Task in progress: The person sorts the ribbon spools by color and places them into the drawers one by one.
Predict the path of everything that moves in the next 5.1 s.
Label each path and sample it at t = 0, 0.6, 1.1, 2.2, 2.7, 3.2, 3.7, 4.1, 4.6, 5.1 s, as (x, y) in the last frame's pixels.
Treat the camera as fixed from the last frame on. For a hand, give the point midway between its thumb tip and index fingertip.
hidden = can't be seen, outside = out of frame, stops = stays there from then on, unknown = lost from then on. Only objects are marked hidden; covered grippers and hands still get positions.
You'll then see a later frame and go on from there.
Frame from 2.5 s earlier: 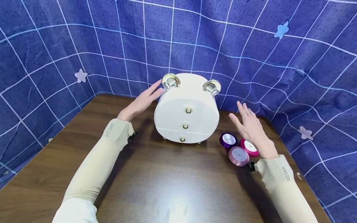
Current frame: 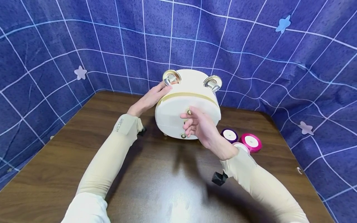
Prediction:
dark purple ribbon spool: (229, 135) (229, 135) (229, 135) (229, 135) (229, 135) (228, 134) (229, 127) (236, 112) (212, 105) (194, 106)
white arched top drawer: (189, 110) (188, 117) (188, 121) (187, 127) stops
right hand: (181, 112) (180, 120) (180, 126) (184, 141) (228, 116) (219, 134) (221, 126) (226, 110) (204, 103) (184, 105)

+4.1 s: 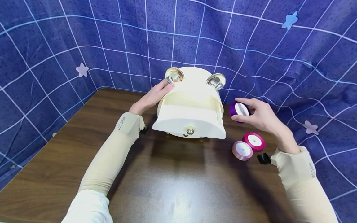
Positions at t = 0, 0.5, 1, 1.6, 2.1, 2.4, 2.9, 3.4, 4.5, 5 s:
dark purple ribbon spool: (240, 111) (216, 104) (197, 105) (192, 113) (192, 113) (192, 113) (192, 113) hidden hidden hidden
white arched top drawer: (190, 126) (190, 126) (190, 126) (190, 126) (190, 126) (190, 124) (192, 117) (192, 107) (193, 103) (193, 103)
white rectangular middle drawer: (183, 125) (183, 125) (183, 125) (183, 125) (183, 125) (183, 125) (183, 125) (183, 125) (188, 120) (188, 122)
right hand: (230, 109) (208, 101) (187, 103) (197, 105) (180, 139) (182, 132) (185, 123) (185, 111) (180, 122) (180, 126)

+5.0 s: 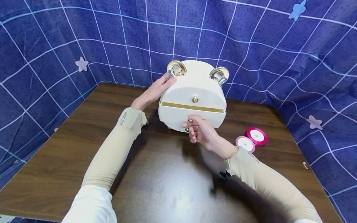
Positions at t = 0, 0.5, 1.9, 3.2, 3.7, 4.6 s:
hot pink ribbon spool: (257, 136) (257, 136) (257, 136) (254, 133) (253, 120) (223, 111)
white rectangular middle drawer: (190, 118) (190, 123) (190, 134) stops
right hand: (182, 121) (181, 128) (181, 149) (247, 129) (245, 114) (213, 107)

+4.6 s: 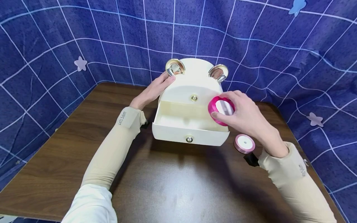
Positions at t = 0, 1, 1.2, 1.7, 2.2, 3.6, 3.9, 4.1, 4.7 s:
hot pink ribbon spool: (222, 110) (194, 124) (194, 124) (194, 124) (194, 124) hidden hidden hidden hidden
white rectangular middle drawer: (190, 134) (190, 134) (190, 134) (189, 135) (189, 133) (191, 114) stops
right hand: (212, 106) (195, 114) (188, 133) (180, 143) (181, 139) (184, 116) (183, 118) (181, 129) (181, 128)

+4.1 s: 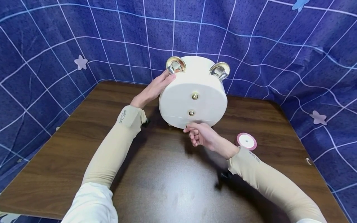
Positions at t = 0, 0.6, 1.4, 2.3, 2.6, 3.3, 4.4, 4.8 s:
white curved bottom drawer: (188, 125) (188, 125) (188, 127) (187, 136) (187, 139) (187, 142) stops
right hand: (182, 128) (182, 127) (181, 130) (180, 143) (180, 145) (179, 152) (234, 136) (232, 137)

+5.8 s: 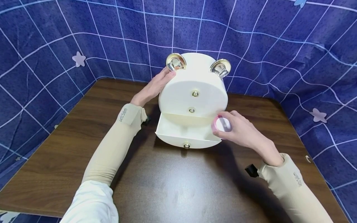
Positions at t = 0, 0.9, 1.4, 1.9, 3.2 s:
light pink ribbon spool: (222, 126) (195, 127) (186, 132) (186, 132) hidden
white curved bottom drawer: (187, 141) (187, 141) (187, 141) (187, 141) (188, 124)
right hand: (211, 124) (187, 127) (188, 130) (179, 148) (182, 128)

